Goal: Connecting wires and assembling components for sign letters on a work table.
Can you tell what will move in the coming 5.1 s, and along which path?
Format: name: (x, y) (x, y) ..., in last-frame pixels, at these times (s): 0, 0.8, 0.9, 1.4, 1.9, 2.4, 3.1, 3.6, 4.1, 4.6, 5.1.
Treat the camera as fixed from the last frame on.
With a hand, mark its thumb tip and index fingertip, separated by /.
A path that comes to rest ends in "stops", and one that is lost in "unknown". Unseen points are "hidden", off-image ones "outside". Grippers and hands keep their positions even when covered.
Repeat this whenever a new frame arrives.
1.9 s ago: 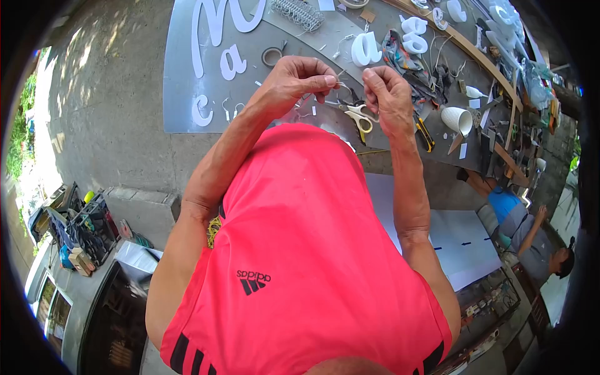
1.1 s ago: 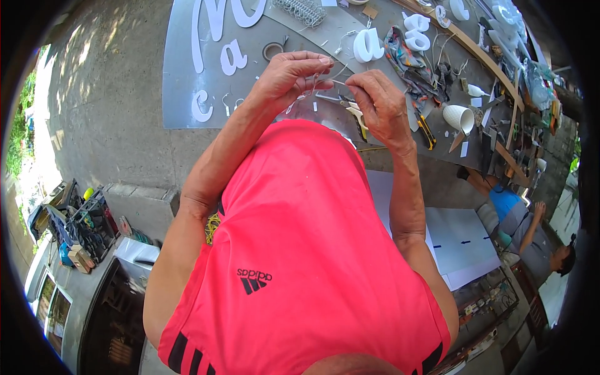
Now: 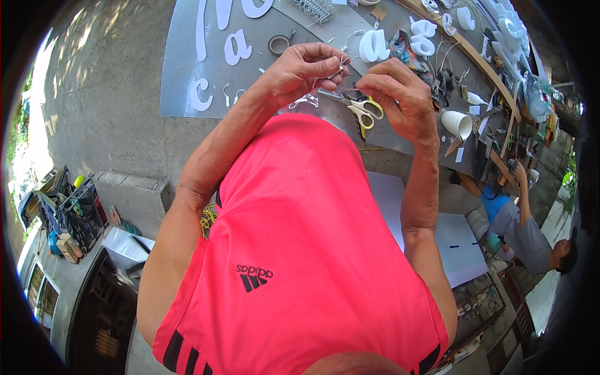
white LED module wire string: (312, 91) (327, 92) (326, 94) (355, 84) (336, 104) (330, 110) (332, 113) (333, 113) (329, 108) (332, 108) (334, 107)
left hand: (336, 59)/(344, 58) (350, 74)/(357, 60) (352, 78)/(360, 63) (362, 93)/(365, 77) (358, 84)/(356, 83) (352, 90)/(349, 90) (348, 97)/(346, 99) (345, 100)/(346, 101) (343, 91)/(342, 93) (346, 81)/(345, 84) (346, 77)/(345, 81)
right hand: (368, 92)/(363, 83) (375, 87)/(364, 76) (373, 88)/(364, 77) (370, 84)/(373, 78) (365, 84)/(368, 79) (362, 91)/(362, 89) (359, 96)/(361, 94) (359, 98)/(360, 99) (363, 85)/(356, 89) (355, 88)/(357, 82) (356, 86)/(362, 78)

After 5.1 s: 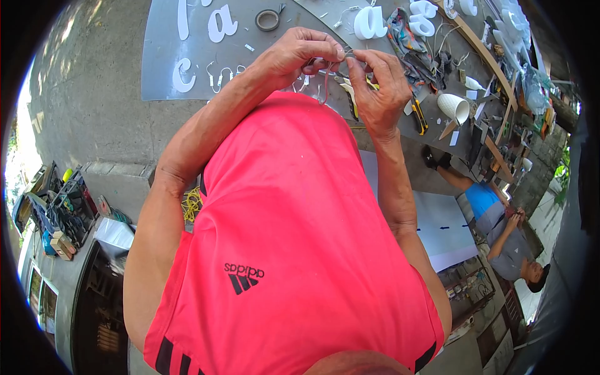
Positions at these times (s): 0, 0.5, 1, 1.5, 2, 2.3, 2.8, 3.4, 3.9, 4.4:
white LED module wire string: (326, 85) (324, 87) (323, 88) (322, 89) (322, 87) (324, 86) (324, 87) (325, 88) (325, 90) (334, 66)
right hand: (351, 63)/(358, 55) (355, 67)/(363, 58) (355, 70)/(350, 60) (355, 74)/(356, 65) (348, 78)/(356, 65) (353, 74)/(362, 66) (352, 69)/(358, 64) (361, 75)/(360, 62) (361, 79)/(359, 66) (357, 77)/(359, 70)

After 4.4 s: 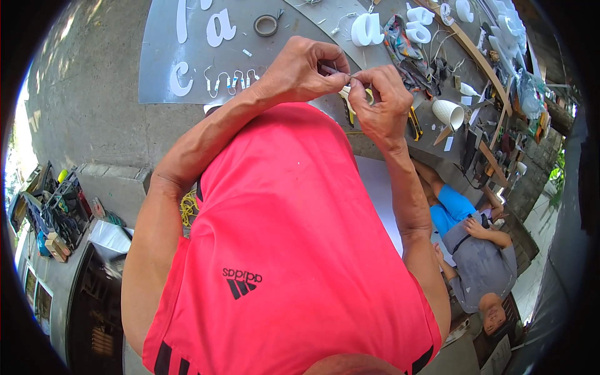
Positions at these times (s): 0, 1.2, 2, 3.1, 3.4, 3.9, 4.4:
white LED module wire string: (332, 72) (310, 98) (302, 85) (302, 83) (305, 88) (317, 62) (308, 89)
left hand: (343, 79)/(342, 77) (333, 82)/(331, 80) (320, 61)/(318, 62) (323, 62)/(321, 65) (327, 66)/(325, 68) stops
right hand: (354, 84)/(357, 77) (348, 89)/(353, 80) (341, 63)/(338, 54) (346, 70)/(344, 60) (338, 74)/(343, 61) (346, 71)/(341, 80) (340, 76)/(344, 65)

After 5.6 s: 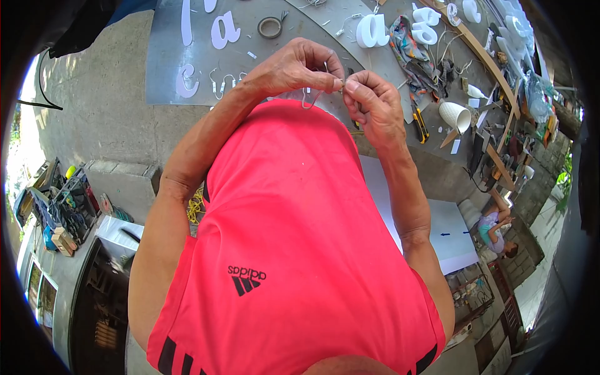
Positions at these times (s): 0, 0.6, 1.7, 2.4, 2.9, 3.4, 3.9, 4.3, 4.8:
white LED module wire string: (312, 99) (314, 97) (315, 98) (316, 97) (323, 98) (330, 96) (329, 87) (309, 75) (306, 77)
left hand: (336, 85)/(334, 87) (335, 80)/(333, 81) (338, 74)/(336, 77) (337, 77)/(335, 79) (342, 77)/(340, 80) (337, 72)/(338, 74) (331, 54)/(334, 53) (332, 49)/(336, 48) (334, 57)/(335, 56)
right hand: (348, 92)/(349, 89) (345, 83)/(348, 75) (354, 79)/(350, 73) (347, 81)/(346, 73) (349, 77)/(351, 72) (350, 74)/(351, 67) (341, 73)/(341, 57) (339, 64)/(345, 52) (333, 65)/(346, 46)

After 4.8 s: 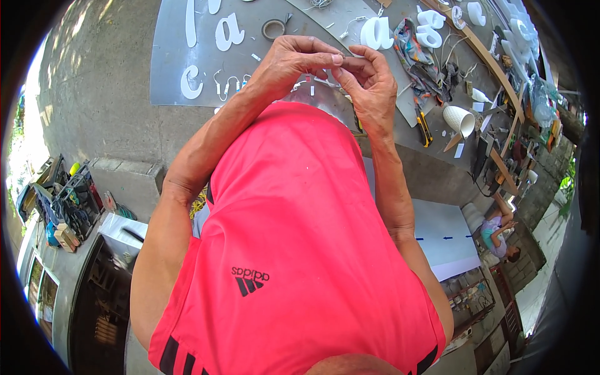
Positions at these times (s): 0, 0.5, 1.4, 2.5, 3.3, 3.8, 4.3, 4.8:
black electrical tape roll: (274, 29) (274, 29) (274, 29) (274, 29) (274, 29) (274, 29) (280, 29) (295, 43)
white LED module wire string: (309, 81) (288, 88) (323, 75) (287, 90) (281, 95) (288, 91) (282, 79) (282, 79)
left hand: (337, 60)/(338, 59) (329, 58)/(329, 58) (327, 61)/(326, 61) (325, 66)/(329, 61) (324, 69)/(329, 62) (323, 73)/(326, 66) (288, 40)/(281, 15) (299, 46)/(299, 30)
right hand: (336, 69)/(349, 50) (338, 71)/(344, 51) (332, 74)/(332, 65) (325, 87)/(331, 76) (327, 83)/(333, 82) (326, 83)/(330, 81) (329, 72)/(336, 71) (352, 62)/(363, 55)

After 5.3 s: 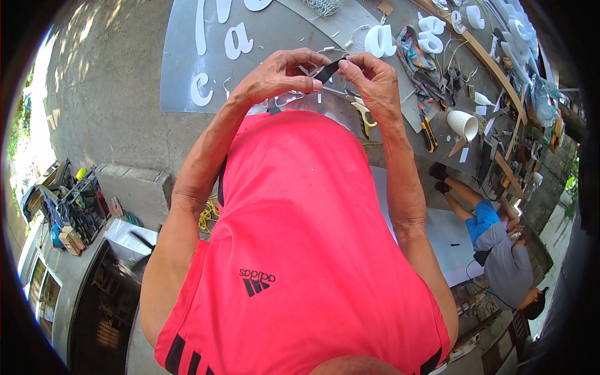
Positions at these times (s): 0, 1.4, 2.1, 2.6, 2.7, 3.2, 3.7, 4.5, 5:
black electrical tape roll: (319, 79) (256, 128) (261, 120) (256, 109) (255, 108) (254, 103) (256, 106) (262, 69) (281, 41)
cream-handled scissors: (362, 109) (362, 109) (361, 103) (369, 132) (371, 141) (356, 131) (349, 124) (366, 112) (375, 111)
left hand: (319, 86)/(326, 66) (275, 124)/(293, 95) (276, 119)/(300, 79) (280, 115)/(308, 44) (282, 120)/(312, 47) (288, 124)/(325, 42) (290, 125)/(327, 45) (285, 77)/(286, 16) (296, 49)/(293, 15)
right hand: (341, 64)/(340, 65) (301, 69)/(303, 93) (370, 111)/(372, 105) (372, 144)/(371, 136) (370, 157)/(368, 145) (362, 162)/(352, 139) (356, 151)/(350, 135) (372, 129)/(375, 118) (378, 113)/(382, 106)

